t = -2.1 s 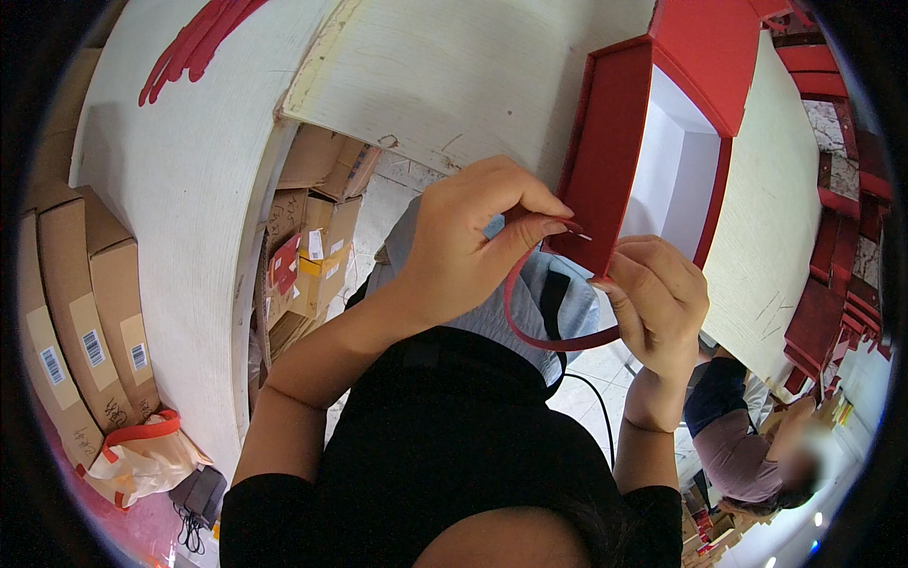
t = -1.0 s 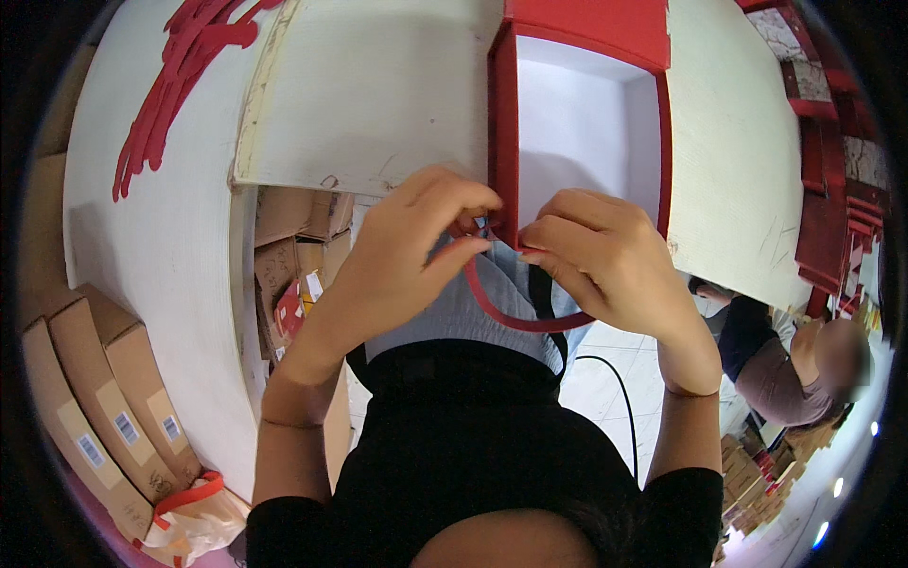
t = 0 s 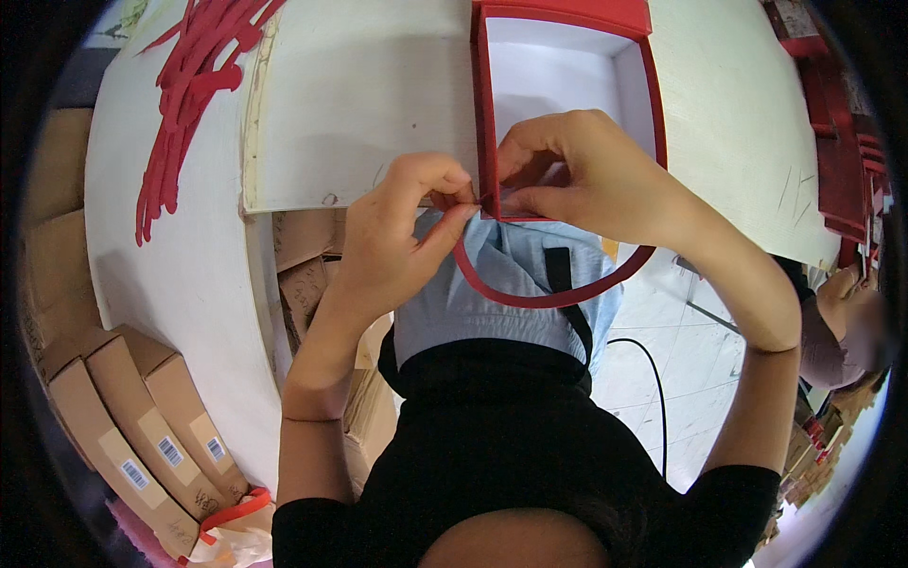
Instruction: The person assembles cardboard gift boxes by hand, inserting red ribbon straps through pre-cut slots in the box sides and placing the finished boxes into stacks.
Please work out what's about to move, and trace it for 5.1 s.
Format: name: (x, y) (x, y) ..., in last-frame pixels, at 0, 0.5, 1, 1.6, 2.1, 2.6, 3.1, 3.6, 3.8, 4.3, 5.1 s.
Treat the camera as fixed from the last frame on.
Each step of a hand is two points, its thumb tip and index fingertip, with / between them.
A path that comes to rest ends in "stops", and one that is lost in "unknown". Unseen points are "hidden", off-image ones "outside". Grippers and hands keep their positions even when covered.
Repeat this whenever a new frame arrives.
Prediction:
red gift box with floral lid: (567, 92) (558, 81) (562, 80) (554, 79) (584, 142) (569, 158) hidden hidden hidden hidden hidden
red ribbon strap: (550, 301) (546, 302) (553, 299) (537, 302) (555, 326) (524, 319) outside hidden hidden hidden hidden
left hand: (468, 203)/(460, 174) (458, 210)/(490, 166) (472, 211)/(492, 179) (448, 215)/(478, 196) (392, 162)/(422, 120) (509, 222)/(485, 127) unknown
right hand: (522, 197)/(512, 188) (521, 190)/(516, 188) (525, 189)/(530, 185) outside (762, 73)/(694, 65) (646, 166)/(681, 116) (644, 6)/outside (606, 12)/outside (596, 13)/outside (602, 17)/outside (596, 12)/(596, 4)

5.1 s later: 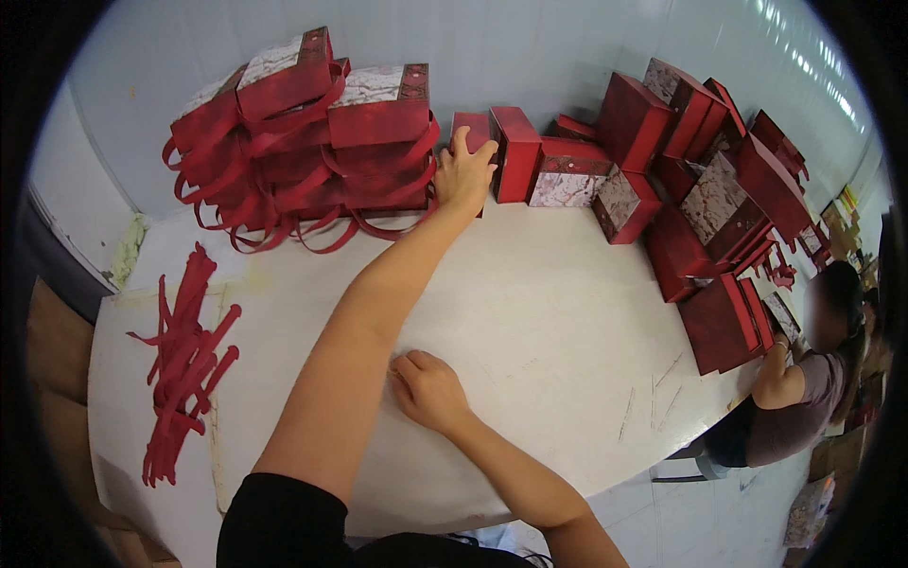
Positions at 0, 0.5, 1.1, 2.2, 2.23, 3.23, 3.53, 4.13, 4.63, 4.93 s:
red gift box with floral lid: (471, 145) (420, 264) (352, 466) (353, 472) (355, 473) (335, 478) (330, 479) (337, 505) (350, 452) (351, 446)
left hand: (493, 172)/(494, 154) (405, 318)/(402, 304) (386, 533)/(386, 532) (355, 533)/(339, 525) (360, 537)/(344, 526) (334, 512)/(294, 491) (352, 541)/(322, 522) (315, 529)/(319, 516) (356, 535)/(343, 532) (354, 538)/(345, 533)
right hand: (400, 378)/(398, 371) (384, 421)/(375, 417) (432, 433)/(434, 413) (429, 491)/(448, 488) (433, 489)/(449, 488) (412, 486)/(429, 448) (404, 497)/(423, 487) (423, 545)/(434, 540) (390, 348)/(396, 304) (414, 376)/(423, 332)

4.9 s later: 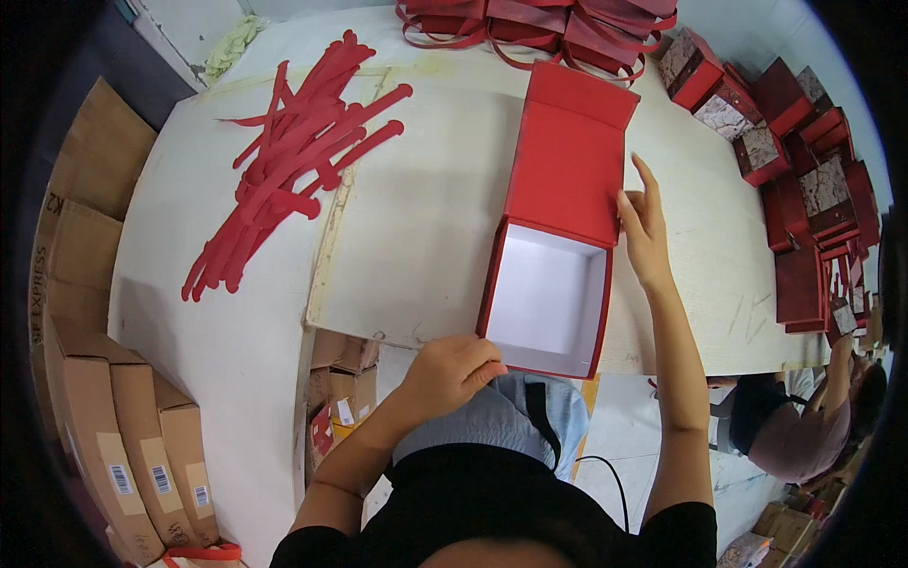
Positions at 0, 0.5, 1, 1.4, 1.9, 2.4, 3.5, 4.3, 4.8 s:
red gift box with floral lid: (558, 241) (557, 242) (557, 242) (557, 242) (557, 242) (546, 260) (550, 275) (543, 273) (550, 268)
red ribbon strap: (324, 179) (324, 179) (329, 184) (512, 356) (648, 426) (589, 449) (588, 419) (585, 411) (581, 412)
left hand: (504, 368)/(490, 362) (366, 216)/(354, 192) (371, 162)/(356, 151) (525, 367)/(533, 347) (575, 483)/(598, 459) (560, 381)/(554, 361) (543, 401)/(535, 380) (539, 394)/(537, 376) (552, 366)/(561, 346)
right hand: (618, 196)/(630, 161) (643, 272)/(658, 247) (631, 270)/(636, 253) (585, 405)/(615, 332) (690, 386)/(680, 379) (592, 373)/(593, 371) (573, 365)/(586, 359) (572, 373)/(578, 366) (569, 363)/(575, 361)

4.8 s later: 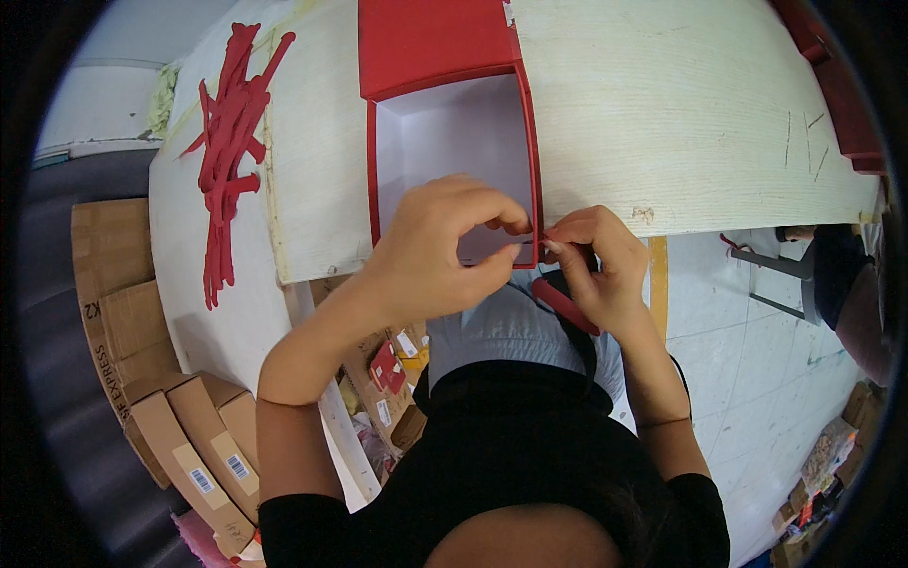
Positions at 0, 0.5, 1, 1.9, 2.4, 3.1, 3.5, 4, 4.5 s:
red gift box with floral lid: (450, 128) (450, 122) (453, 132) (450, 131) (443, 150) (443, 150) (451, 146) (476, 129) (476, 129)
red ribbon strap: (570, 310) (549, 290) (549, 287) (571, 313) (593, 305) (530, 338) (433, 312) (444, 318) (436, 343)
left hand: (508, 252)/(514, 222) (497, 237)/(509, 225) (504, 237)/(512, 229) (498, 233)/(504, 223) (488, 260)/(496, 237) (441, 327)/(438, 314) (386, 277)/(340, 245) (394, 249)/(385, 214) (398, 254)/(391, 219)
right hand: (551, 240)/(555, 236) (542, 247)/(547, 239) (555, 262)/(555, 251) (570, 261)/(565, 251) (600, 273)/(606, 265) (608, 264)/(611, 254) (483, 280)/(469, 260) (503, 265)/(505, 253) (503, 263)/(505, 254)

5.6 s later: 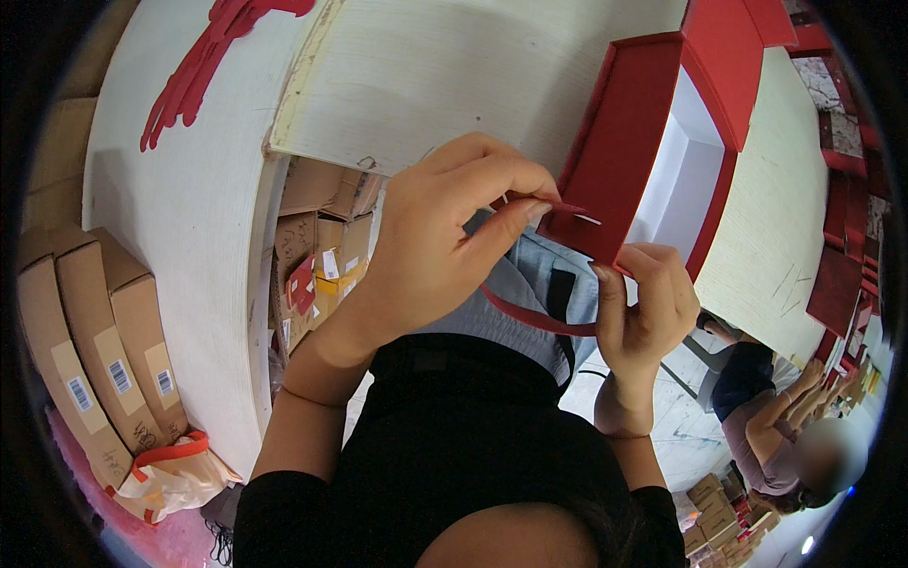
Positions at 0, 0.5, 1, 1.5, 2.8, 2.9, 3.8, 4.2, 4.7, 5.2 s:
red gift box with floral lid: (661, 142) (652, 139) (646, 142) (652, 147) (670, 152) (672, 151) (644, 154) (649, 140) (644, 135) (637, 135)
red ribbon strap: (539, 321) (541, 317) (527, 309) (520, 317) (549, 324) (549, 325) (536, 316) (559, 322) (565, 314) (540, 312)
left hand: (532, 207)/(543, 196) (527, 204)/(547, 194) (506, 190)/(522, 180) (510, 190)/(519, 184) (563, 199)/(570, 189) (566, 199)/(573, 189) (521, 200)/(530, 190) (533, 216)/(545, 201) (549, 259)/(575, 221) (499, 210)/(570, 214)
right hand: (595, 260)/(608, 257) (584, 261)/(602, 254) (571, 250)/(587, 245) (578, 255)/(588, 238) (614, 258)/(629, 256) (613, 258)/(627, 257) (579, 257)/(588, 247) (580, 221)/(577, 211) (587, 219)/(587, 218) (740, 170)/(762, 139)

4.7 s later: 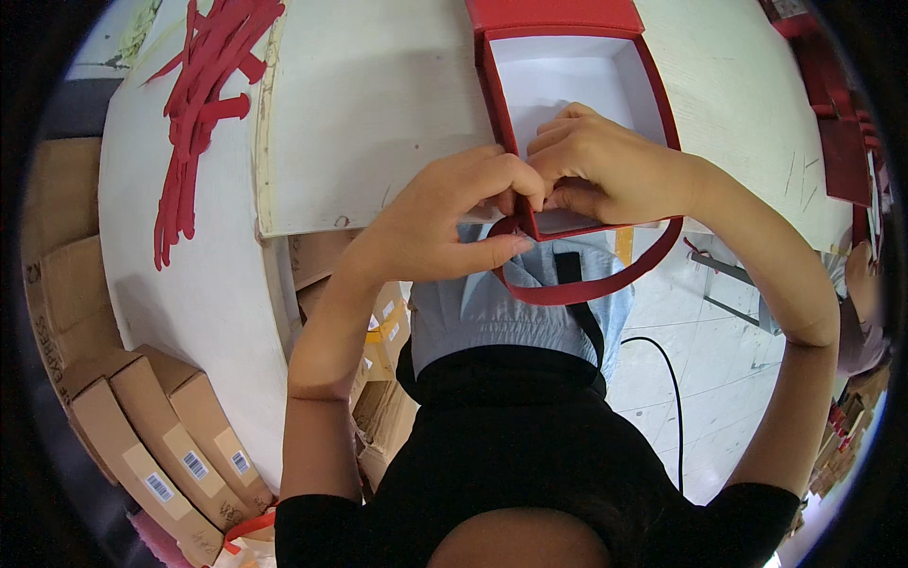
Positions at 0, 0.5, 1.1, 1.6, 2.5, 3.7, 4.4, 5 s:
red gift box with floral lid: (575, 92) (567, 97) (563, 93) (568, 197) outside hidden hidden hidden
red ribbon strap: (582, 291) (557, 298) (535, 335) (546, 319) (597, 154) hidden hidden hidden
red gift box with floral lid: hidden hidden hidden hidden hidden hidden (544, 77) (585, 105)
left hand: (522, 249)/(533, 204) (463, 222)/(526, 201) (463, 202)/(462, 120) (469, 170)/(459, 119) outside (487, 2)/outside (454, 108)/(444, 69) (531, 167)/(469, 176)
right hand: (552, 196)/(551, 196) (680, 80)/(686, 38) (733, 40)/(667, 13) (662, 150)/(636, 117) (739, 29)/(704, 2) unknown

